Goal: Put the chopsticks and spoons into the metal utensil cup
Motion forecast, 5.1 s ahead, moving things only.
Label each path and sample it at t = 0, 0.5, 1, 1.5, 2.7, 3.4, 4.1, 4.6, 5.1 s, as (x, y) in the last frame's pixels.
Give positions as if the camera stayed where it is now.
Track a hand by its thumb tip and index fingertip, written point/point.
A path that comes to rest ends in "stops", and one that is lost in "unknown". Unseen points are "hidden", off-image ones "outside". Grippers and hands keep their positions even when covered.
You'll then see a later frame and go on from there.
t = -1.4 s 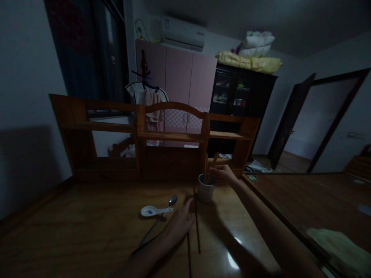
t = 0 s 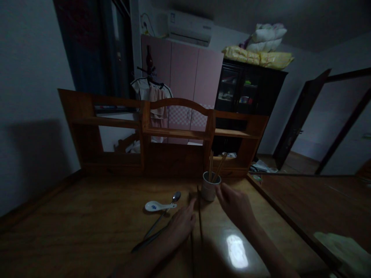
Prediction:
pair of dark brown chopsticks: (197, 225) (197, 225) (195, 205) (195, 196) (198, 194) (198, 191) stops
left hand: (194, 216)/(196, 200) (190, 219)/(194, 203) (193, 206)/(193, 203) (189, 188)/(191, 180) (197, 196)/(199, 193) (197, 198)/(196, 190) (197, 198)/(197, 192) (198, 200)/(199, 195) (197, 200)/(199, 195)
right hand: (219, 189)/(220, 193) (201, 208)/(201, 210) (201, 196)/(201, 203) (203, 196)/(201, 193) (202, 201)/(199, 194) (202, 199)/(197, 194) (203, 199)/(199, 195) stops

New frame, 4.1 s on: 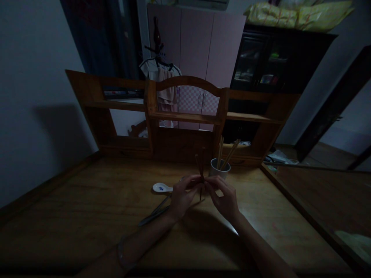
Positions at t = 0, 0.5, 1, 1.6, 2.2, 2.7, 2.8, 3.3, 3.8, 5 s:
pair of dark brown chopsticks: (202, 176) (204, 176) (204, 175) (211, 179) (208, 180) (206, 182) (206, 182) (205, 182) (206, 183) (220, 163)
left hand: (202, 185)/(202, 178) (203, 186)/(205, 181) (203, 186)/(205, 182) (209, 193)/(210, 189) (208, 191)/(209, 187) (208, 194)/(209, 189) (208, 194)/(210, 189) (208, 193)/(209, 188) (208, 193)/(210, 190) (206, 190)/(209, 185)
right hand: (208, 186)/(204, 182) (209, 185)/(206, 181) (209, 185)/(206, 182) (214, 172)/(210, 164) (214, 153)/(211, 149) (209, 157)/(206, 153) (208, 156)/(205, 153) (205, 156)/(203, 152) (208, 156)/(206, 153) (241, 135)/(234, 134)

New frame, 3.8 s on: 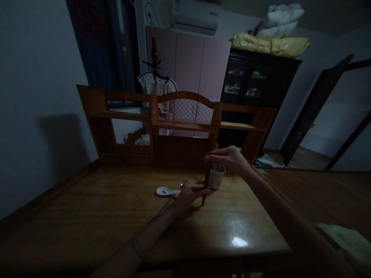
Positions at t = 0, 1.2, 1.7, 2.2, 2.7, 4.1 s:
pair of dark brown chopsticks: (207, 181) (218, 164) (230, 156) (229, 159) (230, 159) (234, 159)
slim metal spoon: (172, 199) (172, 199) (172, 199) (172, 199) (172, 199) (197, 185)
left hand: (209, 191)/(210, 188) (207, 188)/(208, 185) (205, 182)/(208, 187) (206, 184)/(208, 189) (206, 184)/(208, 190) (204, 181)/(203, 185)
right hand: (209, 157)/(206, 156) (233, 141)/(228, 140) (251, 138)/(248, 136) (237, 149)/(236, 151) (233, 154)/(234, 158) (210, 183)/(211, 196)

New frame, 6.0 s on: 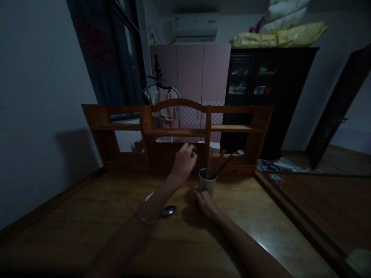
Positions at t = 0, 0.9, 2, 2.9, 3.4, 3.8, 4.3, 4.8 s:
white ceramic spoon with blue pattern: (150, 197) hidden hidden (177, 191) stops
left hand: (193, 153)/(197, 151) (201, 160)/(200, 161) unknown

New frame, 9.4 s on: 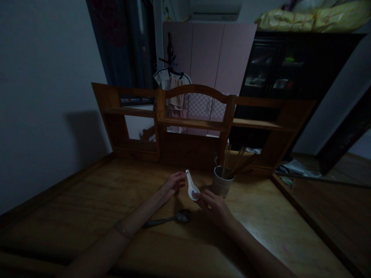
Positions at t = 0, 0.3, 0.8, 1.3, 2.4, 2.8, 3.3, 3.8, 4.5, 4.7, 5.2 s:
white ceramic spoon with blue pattern: (192, 187) (192, 187) (192, 188) (192, 187) (191, 187) (191, 187) (191, 188) (192, 187) (192, 187) (192, 187) (197, 180)
left hand: (186, 176)/(186, 174) (186, 176)/(186, 174) (185, 176)/(186, 174) (186, 177)/(186, 174) (186, 176)/(188, 173) (185, 175)/(187, 174) (186, 175)/(187, 174) (186, 175)/(186, 174) (186, 175)/(188, 173) (185, 175)/(187, 173) (180, 170)/(179, 175)
right hand: (199, 201)/(194, 197) (199, 201)/(194, 198) (199, 201)/(193, 197) (198, 201)/(193, 198) (199, 203)/(193, 198) (198, 203)/(193, 198) (198, 203)/(193, 198) (199, 202)/(193, 198) (198, 202)/(193, 197) (198, 202)/(193, 197) (208, 189)/(204, 186)

